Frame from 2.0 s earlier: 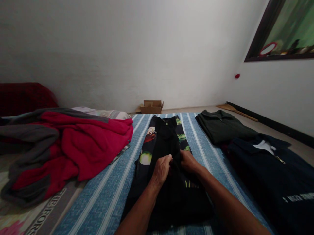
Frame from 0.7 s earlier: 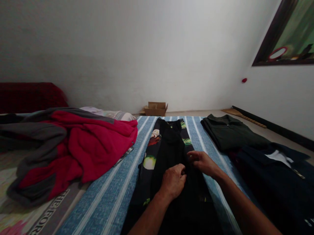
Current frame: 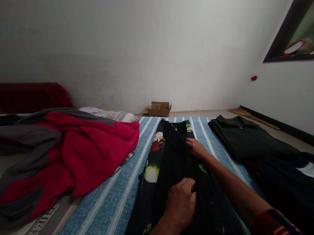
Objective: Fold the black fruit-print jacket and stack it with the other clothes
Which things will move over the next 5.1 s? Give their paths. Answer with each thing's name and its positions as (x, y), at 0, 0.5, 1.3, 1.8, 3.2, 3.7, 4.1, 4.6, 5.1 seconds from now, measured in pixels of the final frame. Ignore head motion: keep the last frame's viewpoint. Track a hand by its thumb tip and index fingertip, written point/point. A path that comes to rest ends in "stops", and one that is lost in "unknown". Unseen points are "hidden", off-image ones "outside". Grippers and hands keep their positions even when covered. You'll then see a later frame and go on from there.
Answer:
black fruit-print jacket: (177, 173) (177, 174) (178, 175) (178, 180) (176, 179) (176, 175) (179, 175) stops
left hand: (192, 196)/(196, 192) (193, 195)/(197, 192) (196, 196)/(199, 194) (204, 198)/(201, 197) (160, 163)/(163, 154) (161, 166)/(164, 155) (161, 167)/(165, 155) (169, 164)/(165, 155) (165, 165)/(165, 155)
right hand: (187, 148)/(185, 147) (185, 146)/(184, 148) (187, 142)/(187, 143) (196, 160)/(193, 162) (176, 171)/(167, 166) (163, 152)/(164, 153) (164, 149)/(167, 148) (176, 154)/(174, 157) (169, 151)/(172, 156)

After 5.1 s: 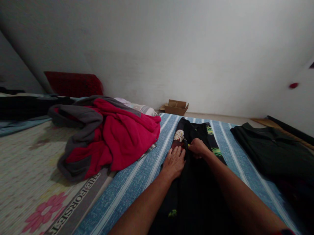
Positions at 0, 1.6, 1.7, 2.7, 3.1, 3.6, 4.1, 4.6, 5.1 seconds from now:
black fruit-print jacket: (197, 173) (197, 173) (197, 173) (198, 173) (195, 173) (196, 176) (197, 176) (197, 176) (200, 180)
left hand: (184, 159)/(184, 150) (187, 150)/(187, 143) (187, 150)/(187, 143) (190, 150)/(189, 144) (182, 168)/(186, 161) (183, 173)/(188, 166) (189, 194)/(195, 182) (193, 217)/(200, 205) outside/(203, 223)

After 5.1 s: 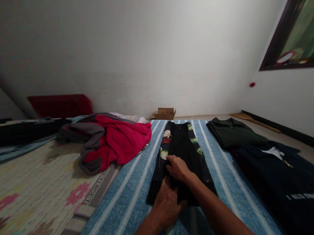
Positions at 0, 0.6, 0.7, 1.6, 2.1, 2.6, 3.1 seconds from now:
left hand: (182, 203)/(182, 181) (179, 207)/(181, 186) (178, 208)/(181, 187) (165, 203)/(173, 191) (160, 211)/(177, 183) (162, 207)/(176, 183) (172, 196)/(177, 180)
right hand: (169, 167)/(166, 160) (167, 169)/(166, 168) (167, 170)/(167, 169) (177, 177)/(173, 173) (188, 199)/(176, 184) (185, 197)/(178, 185) (185, 192)/(178, 184)

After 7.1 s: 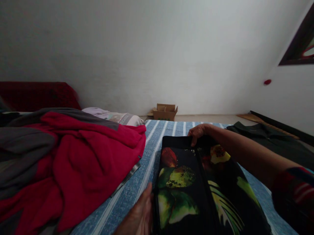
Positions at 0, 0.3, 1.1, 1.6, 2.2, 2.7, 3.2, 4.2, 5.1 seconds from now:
black fruit-print jacket: (201, 186) (202, 184) (199, 182) (200, 181) (200, 180) (203, 179) stops
right hand: (195, 149)/(191, 147) (194, 149)/(190, 148) (191, 150)/(187, 147) (189, 146)/(185, 142) (191, 151)/(189, 147) (208, 172)/(204, 163) (203, 215)/(197, 191) (204, 213)/(197, 192) (200, 214)/(196, 195)

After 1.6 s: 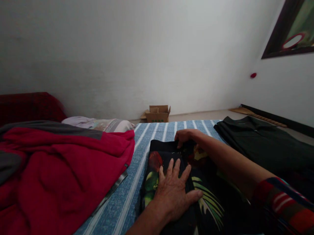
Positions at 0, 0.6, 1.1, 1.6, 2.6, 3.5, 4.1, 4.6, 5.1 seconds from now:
left hand: (202, 193)/(190, 166) (200, 188)/(187, 163) (196, 183)/(184, 160) (181, 170)/(177, 160) (179, 167)/(179, 161) (188, 155)/(178, 147) (195, 154)/(189, 145) (192, 149)/(187, 143) (189, 146)/(184, 142)
right hand: (179, 148)/(176, 144) (180, 154)/(179, 149) (197, 174)/(193, 165) (191, 224)/(186, 197) (193, 221)/(187, 198) (190, 223)/(185, 202) (189, 223)/(184, 202) (189, 222)/(184, 200) (189, 224)/(185, 198)

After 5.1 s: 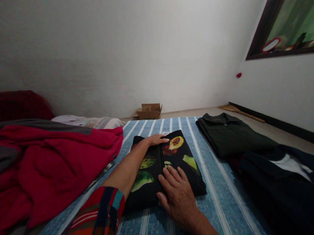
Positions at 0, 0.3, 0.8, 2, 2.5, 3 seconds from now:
black fruit-print jacket: (162, 167) (162, 167) (162, 168) (148, 153) outside outside
left hand: (169, 141)/(167, 138) (169, 140)/(162, 143) (169, 140)/(162, 142) (171, 127)/(160, 126) outside outside
right hand: (157, 195)/(157, 178) (158, 195)/(158, 178) (159, 194)/(158, 178) (167, 191)/(162, 182) (193, 186)/(185, 192) unknown

